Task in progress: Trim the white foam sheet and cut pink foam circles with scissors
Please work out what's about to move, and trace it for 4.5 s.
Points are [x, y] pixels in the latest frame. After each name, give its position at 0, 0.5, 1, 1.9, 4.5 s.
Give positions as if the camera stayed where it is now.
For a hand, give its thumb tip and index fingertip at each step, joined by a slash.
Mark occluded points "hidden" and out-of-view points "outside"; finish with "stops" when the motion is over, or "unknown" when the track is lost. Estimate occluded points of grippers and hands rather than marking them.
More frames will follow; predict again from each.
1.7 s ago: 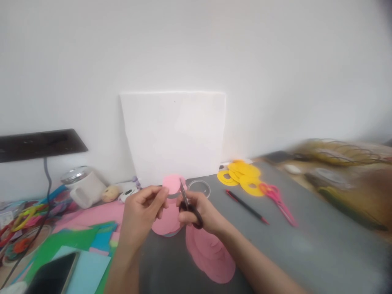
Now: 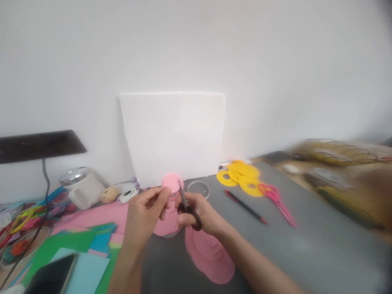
black-handled scissors: [187, 207] [185, 209] [185, 210] [190, 200] [214, 180]
small pink foam circle: [171, 183] [171, 185] [171, 188] [173, 195] hidden
left hand: [169, 189]/[168, 205] [175, 190]/[171, 209] [175, 195]/[169, 216] [174, 202]/[168, 219] unknown
right hand: [174, 224]/[179, 211] [172, 230]/[175, 214] [174, 231]/[174, 213] [178, 209]/[182, 204] [200, 177]/[208, 182]

